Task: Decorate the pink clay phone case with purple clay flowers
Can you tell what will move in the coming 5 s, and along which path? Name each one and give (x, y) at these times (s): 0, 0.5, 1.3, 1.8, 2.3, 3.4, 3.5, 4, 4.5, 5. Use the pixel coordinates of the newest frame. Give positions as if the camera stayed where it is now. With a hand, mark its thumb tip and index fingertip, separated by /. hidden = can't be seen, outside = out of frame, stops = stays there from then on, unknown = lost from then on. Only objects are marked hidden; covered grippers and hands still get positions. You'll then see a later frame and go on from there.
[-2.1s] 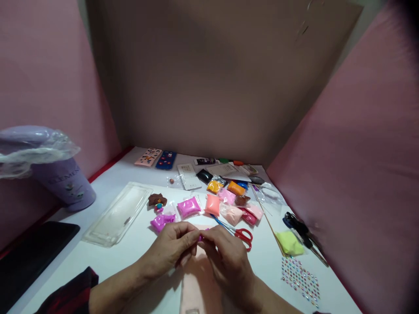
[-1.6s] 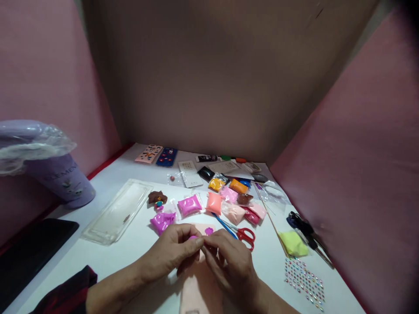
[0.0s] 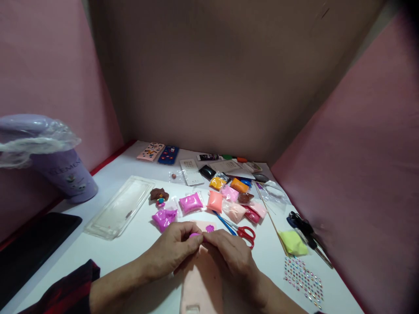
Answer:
purple clay lump: (194, 235) (192, 238) hidden hidden hidden hidden hidden hidden (185, 239) (185, 240)
left hand: (207, 234)/(198, 247) (203, 240)/(199, 250) (207, 235)/(206, 246) (207, 235)/(202, 246) (208, 238)/(200, 249) (209, 235)/(201, 249) (208, 232)/(200, 251) (210, 235)/(204, 245) stops
right hand: (208, 247)/(201, 239) (207, 246)/(199, 251) (212, 244)/(204, 236) (213, 246)/(206, 239) (212, 249)/(203, 243) (210, 247)/(203, 245) (212, 246)/(205, 243) (212, 242)/(207, 243) (212, 241)/(207, 245) (212, 238)/(209, 246)

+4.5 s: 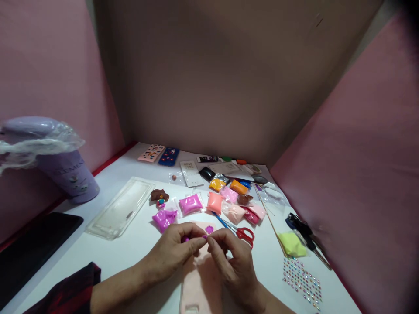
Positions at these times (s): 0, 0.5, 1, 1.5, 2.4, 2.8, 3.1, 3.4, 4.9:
left hand: (207, 239)/(206, 245) (206, 239)/(206, 245) (205, 238)/(202, 248) (205, 238)/(200, 249) (206, 242)/(202, 247) (208, 238)/(202, 243) (205, 231)/(197, 240) (207, 235)/(199, 243) (205, 234)/(199, 243)
right hand: (211, 240)/(207, 245) (211, 238)/(208, 246) (210, 240)/(208, 248) (209, 240)/(206, 245) (209, 238)/(207, 249) (209, 238)/(208, 249) (208, 238)/(206, 247) (207, 239)/(208, 251) (204, 244)/(211, 259)

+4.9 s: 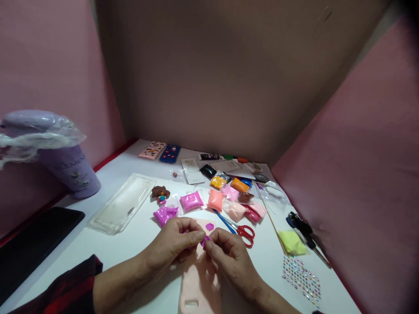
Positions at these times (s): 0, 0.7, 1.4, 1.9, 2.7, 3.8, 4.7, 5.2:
small purple clay petal: (206, 240) (205, 240) (204, 241) (203, 241) (205, 235) (201, 232) (199, 230) (198, 230)
right hand: (205, 241)/(212, 256) (206, 239)/(211, 254) (207, 239)/(212, 252) (208, 237)/(210, 250) (208, 239)/(210, 249) (211, 242)/(203, 228) (211, 244)/(204, 228) (212, 249)/(203, 230)

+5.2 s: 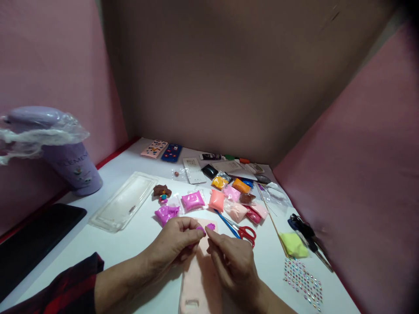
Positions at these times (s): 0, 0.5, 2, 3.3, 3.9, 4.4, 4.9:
purple clay lump: (191, 247) (190, 246) (186, 234) stops
small purple clay petal: (200, 229) (199, 228) (207, 237) (207, 236) (206, 237) stops
left hand: (206, 229)/(198, 238) (207, 227)/(197, 238) (210, 233)/(203, 241) (210, 235)/(204, 241) (210, 237)/(204, 242) stops
right hand: (213, 249)/(205, 229) (212, 248)/(203, 229) (211, 232)/(210, 240) (211, 234)/(213, 243) stops

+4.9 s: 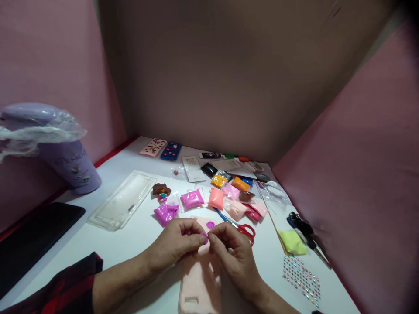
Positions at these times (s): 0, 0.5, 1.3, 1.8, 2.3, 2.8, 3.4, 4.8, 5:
purple clay lump: (185, 234) hidden hidden hidden hidden hidden (187, 247) hidden hidden
left hand: (208, 236)/(205, 242) (208, 237)/(203, 243) (206, 243)/(203, 246) (206, 238)/(202, 243) (207, 232)/(202, 237) (210, 233)/(208, 234) (205, 223)/(197, 240) (209, 233)/(202, 240) (208, 232)/(201, 238)
right hand: (210, 235)/(211, 243) (210, 241)/(206, 244) (212, 241)/(203, 241) (215, 237)/(210, 239) (207, 234)/(208, 244) (210, 232)/(213, 242) (205, 234)/(210, 246) (204, 240)/(212, 251) (203, 241)/(208, 250)

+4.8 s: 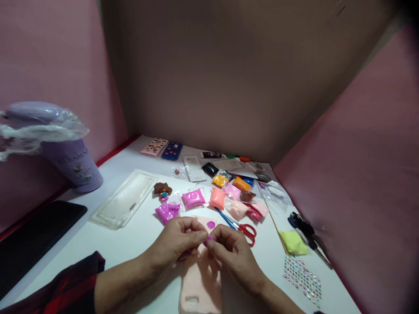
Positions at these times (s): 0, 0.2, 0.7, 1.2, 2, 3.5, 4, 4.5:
purple clay lump: hidden hidden (189, 247) hidden hidden (185, 235) (184, 235) (185, 230)
small purple clay petal: (208, 240) (208, 238) (207, 237) (210, 235) (210, 235) (206, 233) stops
left hand: (211, 232)/(204, 239) (209, 232)/(203, 237) (207, 228)/(201, 237) (210, 231)/(203, 238) (210, 229)/(203, 236) (208, 234)/(201, 237) (206, 237)/(202, 238) (204, 231)/(205, 226)

